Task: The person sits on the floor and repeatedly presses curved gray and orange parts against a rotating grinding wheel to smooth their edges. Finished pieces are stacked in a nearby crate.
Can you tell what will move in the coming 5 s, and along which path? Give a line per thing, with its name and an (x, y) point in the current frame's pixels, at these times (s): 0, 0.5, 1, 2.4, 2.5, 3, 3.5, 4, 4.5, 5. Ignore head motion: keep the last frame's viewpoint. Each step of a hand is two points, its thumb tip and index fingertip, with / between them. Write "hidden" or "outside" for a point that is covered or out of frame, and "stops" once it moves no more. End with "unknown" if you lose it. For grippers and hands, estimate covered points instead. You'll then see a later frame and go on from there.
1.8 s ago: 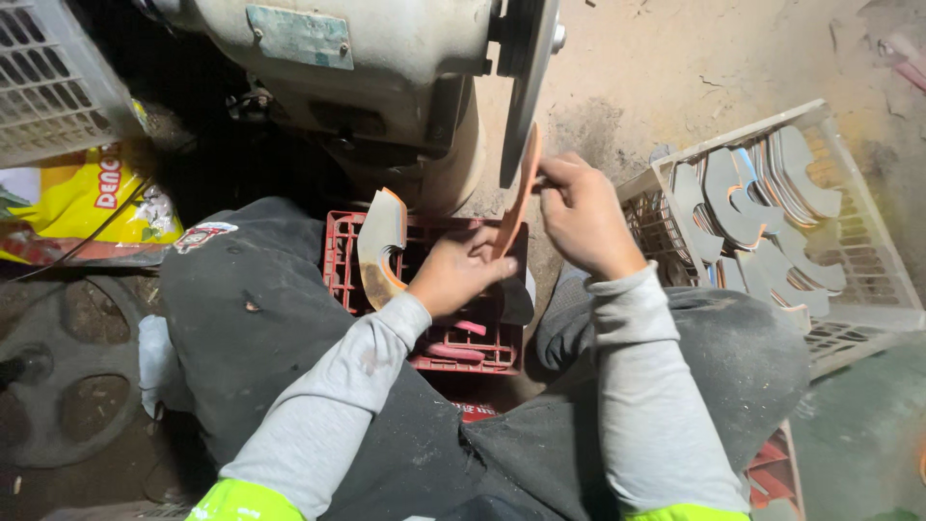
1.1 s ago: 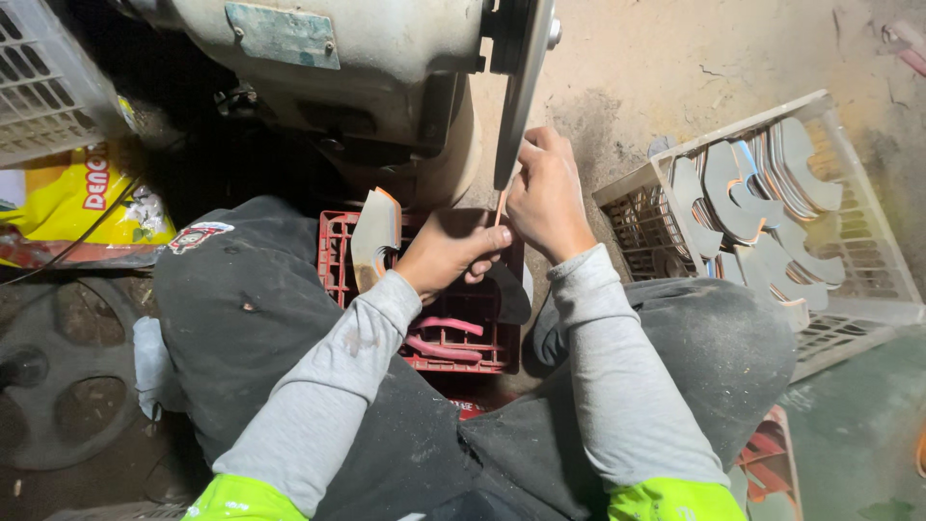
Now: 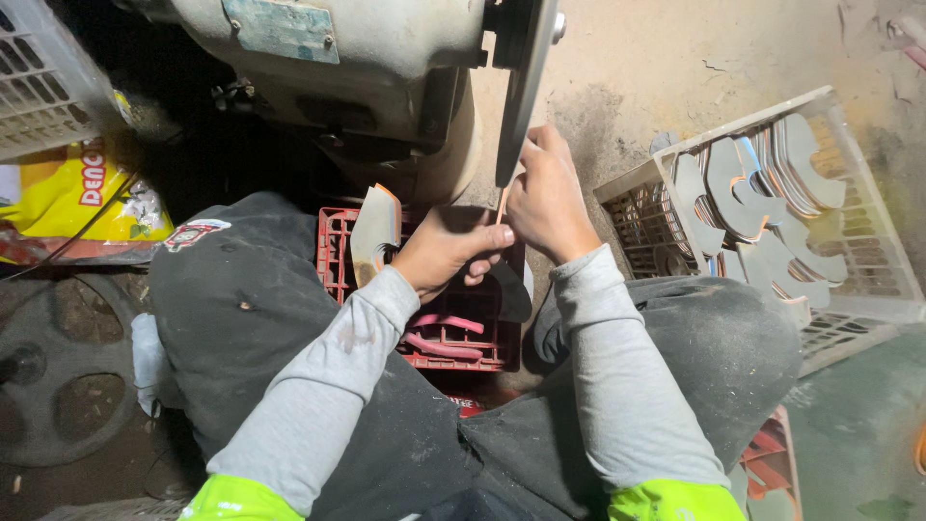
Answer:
curved orange plastic piece: (505, 195) (520, 269) (518, 200) (505, 199) (503, 199) (507, 206) (502, 205) (509, 215) (537, 213) (506, 203)
left hand: (510, 236)/(500, 235) (539, 354)/(510, 322) (524, 286)/(501, 217) (527, 242)/(517, 206) (524, 240)/(515, 205) (501, 279)/(476, 216) (519, 255)/(515, 228) (493, 285)/(471, 237) (521, 276)/(529, 258) (510, 252)/(509, 233)
right hand: (521, 174)/(499, 140) (537, 290)/(525, 250) (552, 172)/(536, 163) (546, 157)/(520, 138) (544, 158)/(519, 135) (547, 208)/(528, 207) (533, 167)/(516, 157) (548, 227)/(532, 220) (560, 199)/(546, 192) (539, 161)/(522, 143)

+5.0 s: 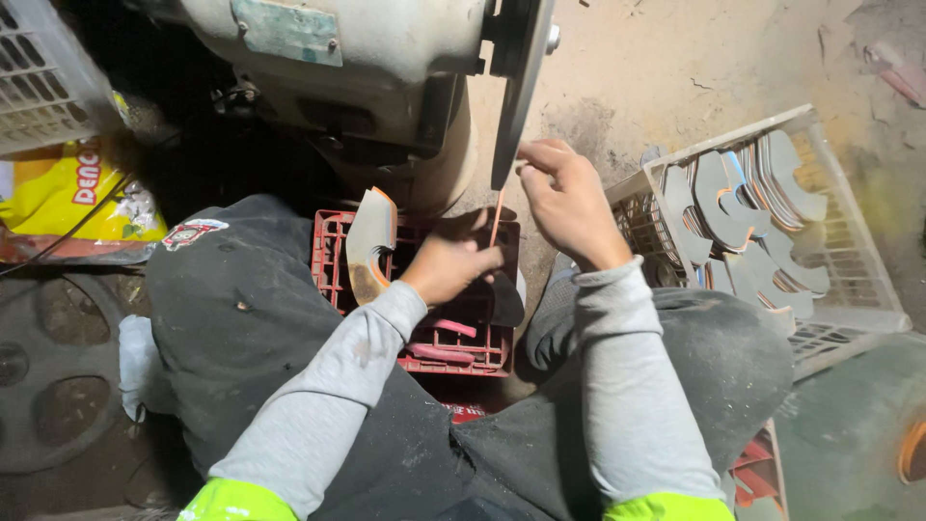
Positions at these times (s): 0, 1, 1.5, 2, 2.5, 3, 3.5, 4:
curved orange plastic piece: (499, 207) (498, 202) (494, 212) (498, 198) (495, 216) (510, 257) (499, 206) (491, 211)
left hand: (503, 256)/(502, 237) (501, 245)/(498, 226) (493, 277)/(493, 241) (506, 242)/(503, 225) (500, 282)/(490, 260) (505, 317)/(482, 257) (517, 246)/(517, 238) (499, 265)/(502, 239)
right hand: (533, 166)/(516, 148) (529, 164)/(509, 148) (527, 194)/(504, 185) (534, 163)/(511, 139) (523, 205)/(501, 174) (534, 251)/(532, 224) (542, 170)/(514, 156) (526, 190)/(503, 178)

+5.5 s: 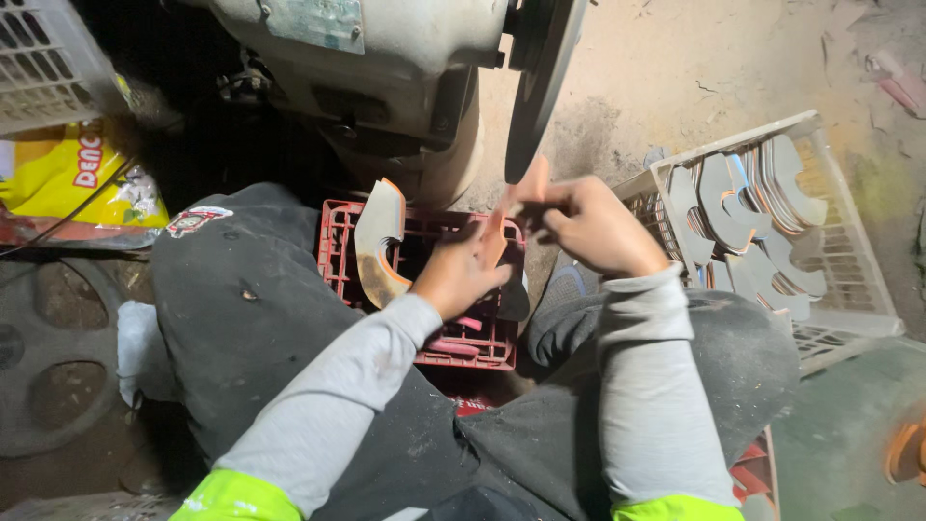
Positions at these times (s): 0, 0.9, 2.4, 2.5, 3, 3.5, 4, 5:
curved orange plastic piece: (509, 207) (510, 204) (514, 195) (512, 198) (517, 224) (510, 229) (524, 257) (506, 255)
left hand: (510, 269)/(501, 231) (522, 250)/(521, 230) (520, 227)/(529, 210) (515, 231)/(525, 215) (494, 291)/(490, 249) (498, 295)/(503, 259) (499, 346)/(493, 297) (501, 339)/(480, 318)
right hand: (553, 207)/(530, 206) (555, 181)/(524, 162) (544, 173)/(519, 135) (539, 182)/(515, 141) (553, 227)/(530, 210) (544, 232)/(520, 200) (538, 250)/(533, 229) (499, 256)/(512, 221)

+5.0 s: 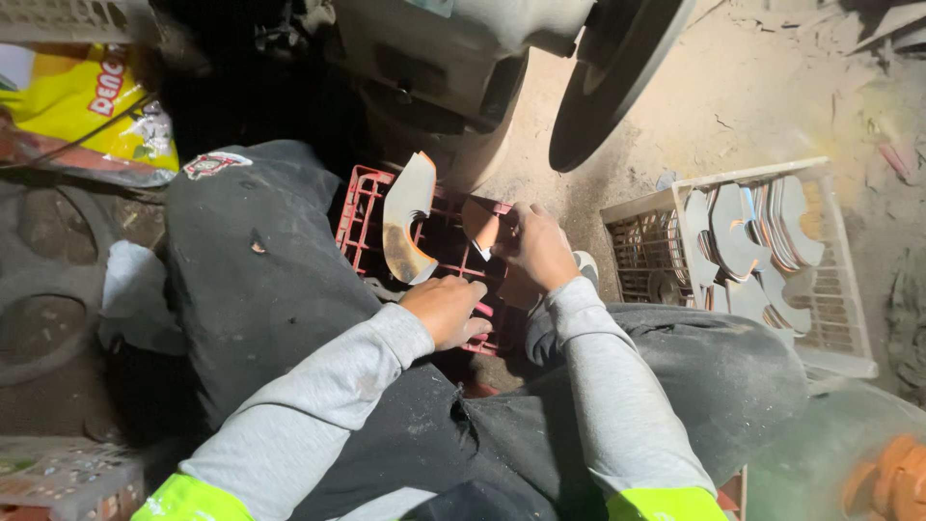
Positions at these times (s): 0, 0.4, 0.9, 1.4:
curved orange plastic piece: (503, 249) (531, 245) (557, 195) (537, 235)
left hand: (487, 329)/(470, 305) (519, 308)/(500, 247) (559, 245)/(562, 229) (519, 304)/(501, 275)
right hand: (497, 249)/(515, 217) (542, 234)/(549, 233) (597, 177)/(580, 144) (581, 237)/(555, 218)

